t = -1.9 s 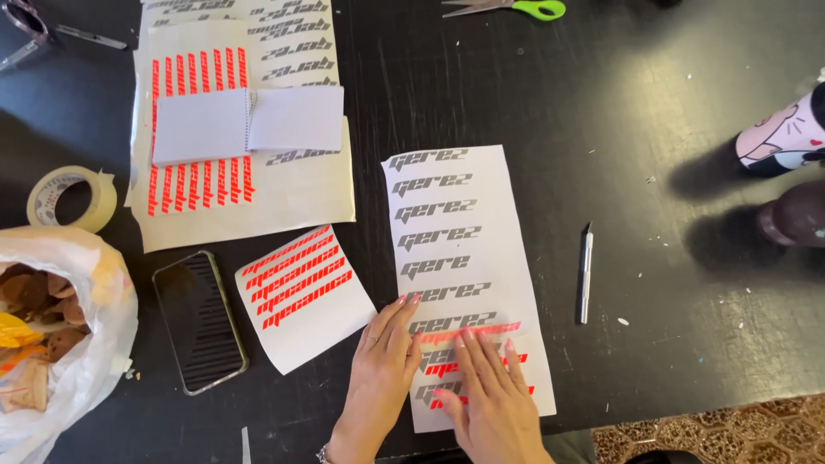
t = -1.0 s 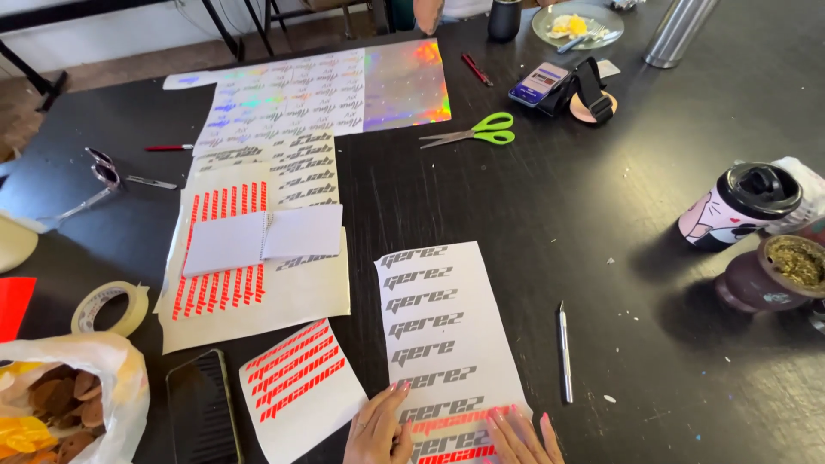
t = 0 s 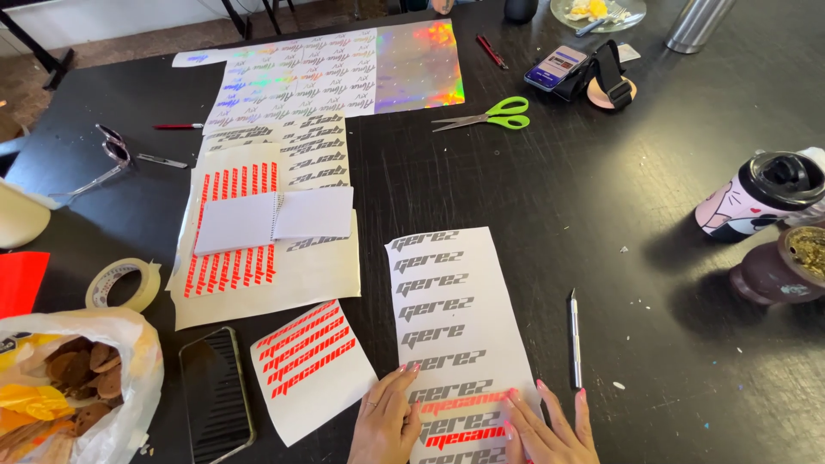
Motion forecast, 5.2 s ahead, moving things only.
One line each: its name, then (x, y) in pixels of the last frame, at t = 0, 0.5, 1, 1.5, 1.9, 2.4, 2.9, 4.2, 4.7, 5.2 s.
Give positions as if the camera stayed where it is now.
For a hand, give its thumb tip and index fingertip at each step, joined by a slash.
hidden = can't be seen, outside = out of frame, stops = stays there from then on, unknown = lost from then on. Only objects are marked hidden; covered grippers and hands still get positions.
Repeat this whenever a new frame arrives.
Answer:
translucent transfer tape strip: (474, 400) (476, 400) (473, 397) (470, 402) (474, 402) (471, 404) (509, 394) (483, 396) (485, 396) (479, 399)
left hand: (418, 406)/(406, 414) (419, 402)/(408, 414) (406, 409)/(405, 374) (405, 413)/(410, 397) (406, 413)/(410, 385) (408, 417)/(403, 426) (425, 430)/(425, 432) (426, 434)/(416, 394) stops
right hand: (516, 424)/(504, 400) (443, 438)/(438, 412) (452, 438)/(446, 410) (418, 443)/(416, 412) (491, 429)/(488, 398) (512, 429)/(512, 394) (439, 419)/(451, 418) (443, 420)/(454, 430) (450, 424)/(463, 432) (448, 427)/(466, 436)

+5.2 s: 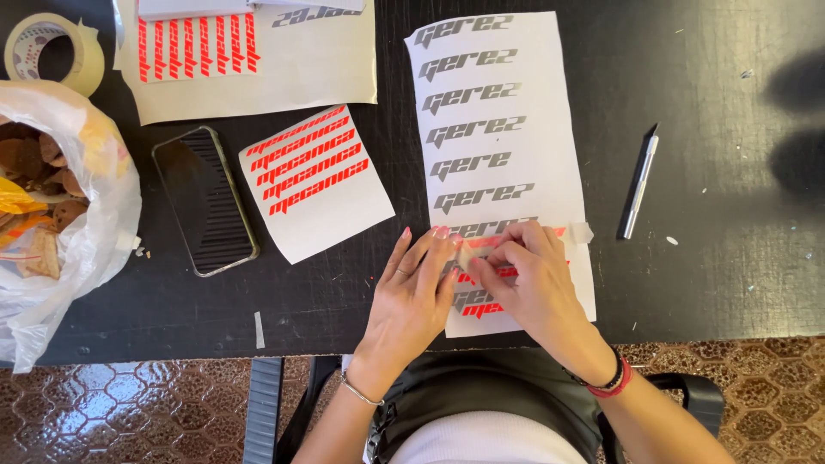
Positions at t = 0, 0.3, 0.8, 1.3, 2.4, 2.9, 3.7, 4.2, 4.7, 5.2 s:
translucent transfer tape strip: (516, 240) (518, 239) (516, 239) (517, 240) (499, 254) (495, 253) (497, 255) (501, 258) stops
left hand: (453, 266)/(448, 230) (462, 270)/(453, 229) (462, 269)/(455, 228) (471, 276)/(472, 233) (468, 276)/(474, 241) (473, 281)/(473, 235) (475, 279)/(474, 233) (476, 281)/(473, 236) (475, 281)/(472, 236) (481, 285)/(484, 237)
right hand: (475, 264)/(493, 274) (475, 263)/(494, 276) (482, 274)/(499, 282) (484, 274)/(500, 284) (509, 273)/(525, 281) (501, 274)/(519, 282) (512, 277)/(526, 283) (518, 283)/(531, 286) (529, 281)/(545, 290) (533, 276)/(548, 286)

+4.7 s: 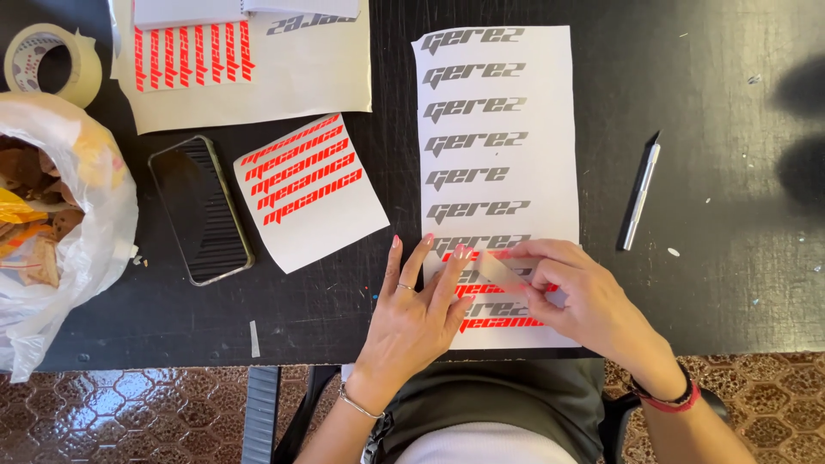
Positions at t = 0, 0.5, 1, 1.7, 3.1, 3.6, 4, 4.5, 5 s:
left hand: (468, 294)/(465, 248) (474, 299)/(476, 251) (487, 301)/(484, 247) (492, 303)/(486, 249) (488, 303)/(479, 251) (485, 308)/(472, 251) (497, 316)/(488, 254) (507, 326)/(502, 259) (505, 319)/(494, 255)
right hand: (524, 293)/(540, 303) (528, 288)/(544, 298) (530, 287)/(543, 296) (547, 293)/(565, 302) (500, 260)/(512, 274) (502, 262)/(520, 281) (515, 268)/(526, 279) (508, 264)/(521, 279) (521, 268)/(533, 282)

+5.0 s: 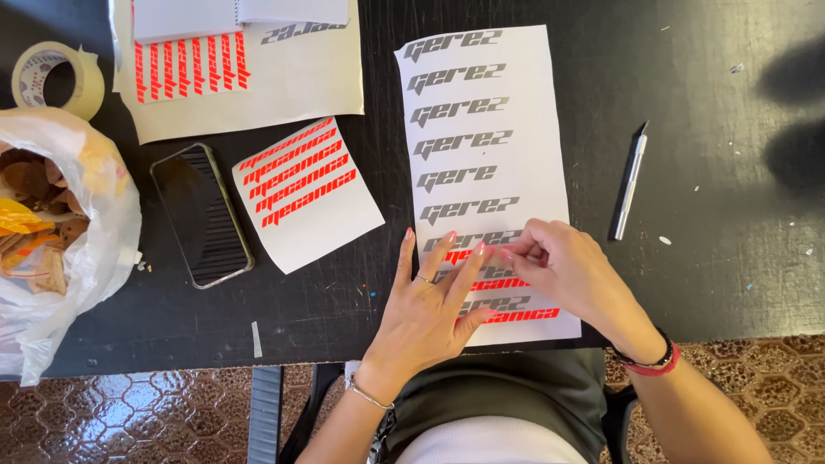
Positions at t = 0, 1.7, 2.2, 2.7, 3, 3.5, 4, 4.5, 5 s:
translucent transfer tape strip: (501, 251) (505, 260) (505, 258) (505, 257) (504, 255) (504, 257) (507, 256) (512, 256) (522, 254)
left hand: (497, 309)/(484, 247) outside (452, 271)/(456, 244) (483, 291)/(478, 252) (491, 298)/(489, 254) (490, 297)/(487, 253) (488, 297)/(487, 254) (496, 295)/(498, 251) (504, 298)/(502, 252)
right hand: (513, 260)/(525, 273) (506, 270)/(532, 278) (506, 270)/(527, 274) (511, 271)/(512, 269) (510, 272)/(506, 263) (519, 268)/(503, 255) (528, 269)/(511, 262) (531, 270)/(517, 261) (538, 271)/(520, 265)

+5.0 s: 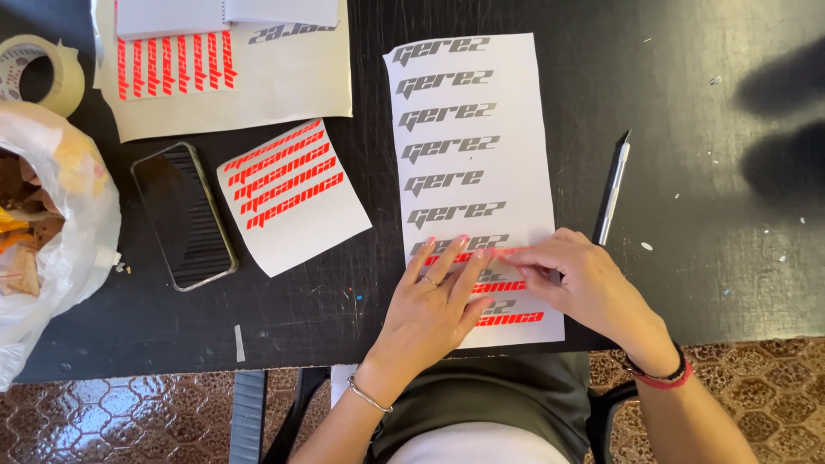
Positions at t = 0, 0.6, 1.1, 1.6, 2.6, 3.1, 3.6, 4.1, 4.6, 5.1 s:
long white sheet with gray "gerez" decals: (474, 188) (474, 188) (474, 188) (474, 188) (447, 192) stops
left hand: (491, 299)/(489, 253) (489, 296)/(485, 251) (487, 298)/(498, 257) (485, 294)/(494, 254) (448, 297)/(474, 259) (446, 297)/(473, 258) (443, 291)/(462, 251) (488, 304)/(494, 259) (484, 301)/(483, 259) (484, 294)/(481, 253)
right hand: (525, 272)/(507, 266) (528, 279)/(515, 277) (530, 282)/(514, 274) (550, 282)/(530, 270) (521, 279)/(506, 272) (526, 280)/(510, 274) (536, 279)/(521, 275) (534, 280)/(524, 276) (541, 279)/(524, 273) (550, 288)/(524, 270)

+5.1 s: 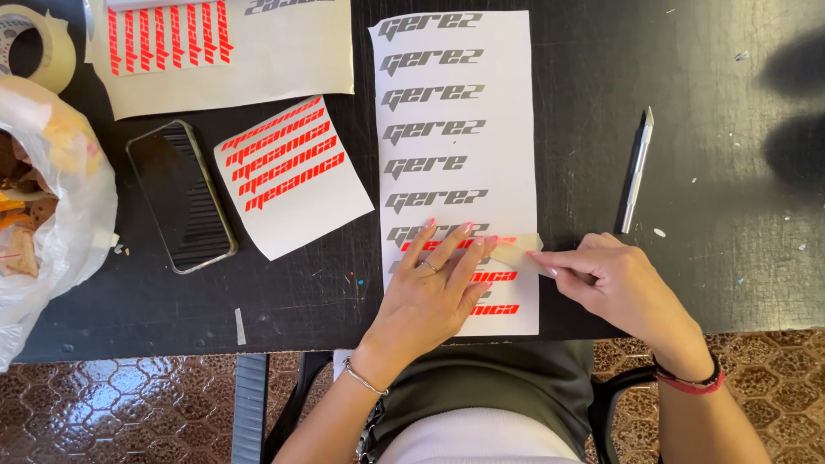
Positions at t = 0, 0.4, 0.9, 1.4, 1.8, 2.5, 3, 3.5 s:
translucent transfer tape strip: (521, 254) (524, 253) (525, 246) (528, 245) (527, 246) (535, 253) (646, 309) (646, 332)
long white sheet with gray "gerez" decals: (456, 173) (456, 173) (456, 173) (456, 173) (456, 173) (456, 173) (472, 164) (467, 161)
left hand: (491, 280)/(490, 237) (492, 281)/(488, 238) (491, 281)/(489, 240) (502, 295)/(507, 243) (501, 293)/(505, 242) (499, 294)/(503, 242) (497, 280)/(479, 218) (353, 283)/(355, 270)
right hand: (559, 273)/(532, 255) (565, 274)/(543, 257) (568, 273)/(510, 250) (570, 273)/(513, 251) (574, 277)/(516, 252) (597, 279)/(535, 257) (676, 304)/(604, 289) (685, 326)/(612, 316)

